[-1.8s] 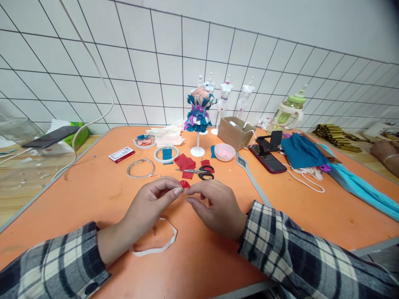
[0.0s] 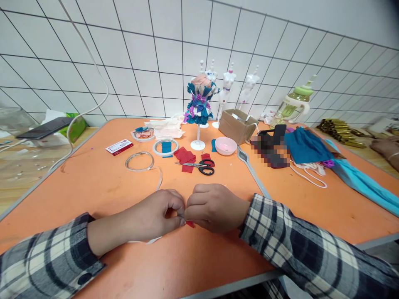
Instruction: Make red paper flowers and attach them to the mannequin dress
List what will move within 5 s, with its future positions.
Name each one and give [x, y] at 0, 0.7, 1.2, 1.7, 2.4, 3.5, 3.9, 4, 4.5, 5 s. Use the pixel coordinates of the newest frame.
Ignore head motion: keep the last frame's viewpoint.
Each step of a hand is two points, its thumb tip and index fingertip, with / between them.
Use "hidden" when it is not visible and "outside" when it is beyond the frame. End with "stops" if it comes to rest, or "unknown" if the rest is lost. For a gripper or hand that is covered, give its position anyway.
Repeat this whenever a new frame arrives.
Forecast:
small folded red paper flower: [190, 223] [188, 196] [192, 204] [187, 198] [190, 190] [189, 194] [191, 194] [190, 193] [188, 194] [185, 194]
left hand: [183, 221]/[182, 227] [185, 198]/[185, 204] [178, 202]/[186, 204] [179, 197]/[185, 199] [184, 191]/[183, 198] [186, 191]/[189, 200] [189, 195]/[190, 197] [188, 194]/[188, 196] [185, 193]/[187, 196] [185, 194]/[187, 191]
right hand: [188, 216]/[191, 220] [190, 197]/[186, 190] [188, 198]/[190, 201] [190, 199]/[188, 197] [191, 193]/[193, 196] [191, 194]/[189, 193] [189, 195]/[187, 195] [190, 195]/[185, 188] [189, 193]/[186, 192] [189, 193]/[188, 194]

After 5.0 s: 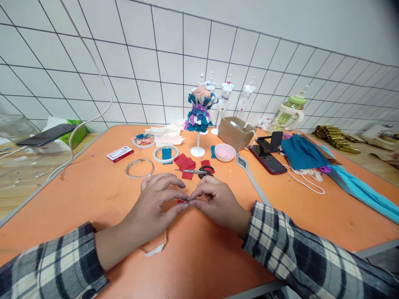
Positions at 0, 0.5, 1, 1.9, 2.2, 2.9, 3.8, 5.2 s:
small folded red paper flower: [186, 201] [186, 192] [188, 192] [177, 184] [164, 179] [151, 178] [161, 189] [175, 190]
black-handled scissors: [199, 172] [199, 172] [202, 180] [212, 168] [213, 156] [217, 163] [179, 206] [189, 204]
long white tape strip: [158, 248] [158, 248] [158, 248] [147, 237] [142, 253] [138, 253] stops
left hand: [186, 201]/[188, 199] [182, 191]/[184, 194] [186, 190]/[187, 193] [174, 183]/[175, 185] [162, 179]/[162, 181] [145, 180]/[147, 181] [161, 192]/[161, 194] [174, 193]/[174, 194]
right hand: [190, 200]/[189, 201] [208, 172]/[202, 163] [212, 180]/[202, 171] [223, 168]/[214, 162] [216, 168]/[213, 156] [204, 173]/[206, 157] [179, 237]/[181, 218] [189, 233]/[194, 216]

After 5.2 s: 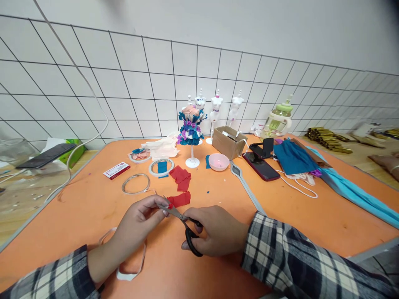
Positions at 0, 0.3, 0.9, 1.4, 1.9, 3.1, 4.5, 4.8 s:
small folded red paper flower: [170, 206] [171, 209] [173, 208] [173, 207] [173, 207] [175, 206] [185, 266] [188, 245]
black-handled scissors: [184, 219] [185, 222] [188, 223] [187, 221] [188, 222] [187, 210] [187, 226] [195, 213]
left hand: [169, 210]/[169, 210] [169, 213]/[169, 215] [172, 212]/[172, 215] [174, 212]/[172, 215] [174, 211]/[171, 214] [178, 208]/[176, 210] [186, 266]/[180, 232] [182, 242]/[173, 230]
right hand: [184, 250]/[189, 231] [186, 251]/[191, 232] [187, 251]/[188, 233] [187, 248]/[188, 232] [188, 249]/[190, 233] [190, 233]/[188, 209] [190, 266]/[181, 230] [190, 246]/[188, 215]

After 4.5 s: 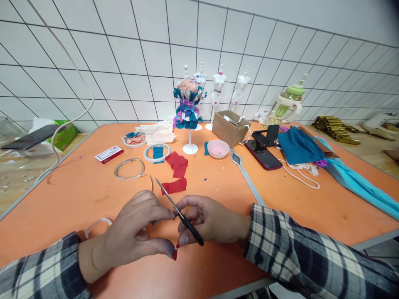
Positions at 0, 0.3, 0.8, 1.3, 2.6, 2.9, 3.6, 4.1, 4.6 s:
small folded red paper flower: [175, 253] [179, 233] [180, 218] [159, 189] [165, 197] [168, 201] [167, 191] [164, 180] [164, 186]
black-handled scissors: [180, 213] [188, 202] [190, 194] [180, 207] [182, 212] [182, 215] [185, 198] [208, 178] [204, 173]
tiny red paper scrap: hidden [174, 217] [174, 217] [174, 217] [174, 217] [174, 217] [174, 217] [174, 217] [171, 225]
left hand: [177, 253]/[172, 220] [174, 229]/[165, 217] [176, 217]/[180, 224] [159, 191]/[160, 194] [168, 200]/[167, 210] [170, 203]/[169, 213] [168, 192]/[169, 196] [163, 184]/[165, 184] [165, 184]/[165, 191]
right hand: [179, 256]/[173, 217] [180, 235]/[181, 202] [178, 214]/[185, 194] [183, 236]/[184, 217] [180, 240]/[183, 226] [180, 240]/[187, 228] [190, 216]/[189, 198] [213, 190]/[209, 175] [178, 224]/[170, 223]

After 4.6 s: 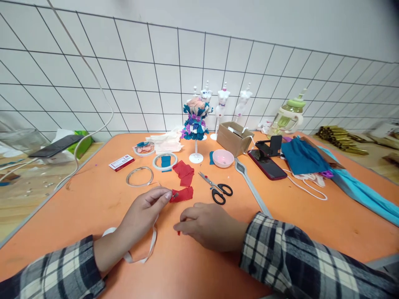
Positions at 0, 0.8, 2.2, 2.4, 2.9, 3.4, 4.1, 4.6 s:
small folded red paper flower: [173, 194] [170, 190] [175, 194] [174, 192] [177, 184] [183, 186] [183, 200] [179, 204]
left hand: [174, 192]/[174, 198] [170, 190]/[171, 196] [174, 191]/[174, 200] [172, 191]/[173, 200] [172, 199]/[180, 186] [176, 211]/[184, 189] [180, 205]/[183, 205] [178, 206]/[178, 212]
right hand: [186, 232]/[177, 231] [196, 199]/[191, 202] [246, 138]/[244, 133] [245, 140]/[246, 132] [186, 194]/[185, 190] [186, 198]/[184, 191] [182, 198]/[184, 198] [179, 204]/[180, 207]

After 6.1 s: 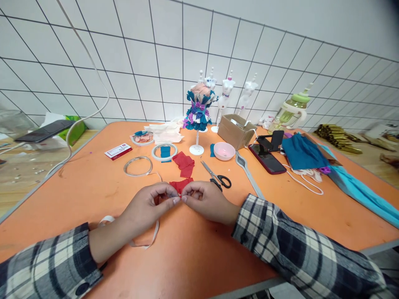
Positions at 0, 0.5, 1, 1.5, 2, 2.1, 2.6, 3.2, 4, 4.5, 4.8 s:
right hand: [182, 200]/[184, 202] [182, 200]/[184, 203] [185, 199]/[185, 201] [181, 199]/[185, 201] [184, 196]/[185, 198] [185, 195]/[184, 195] [184, 195]/[184, 193] [185, 197]/[184, 197] [184, 197]/[184, 194] [182, 194]/[183, 196] [180, 197]/[182, 198]

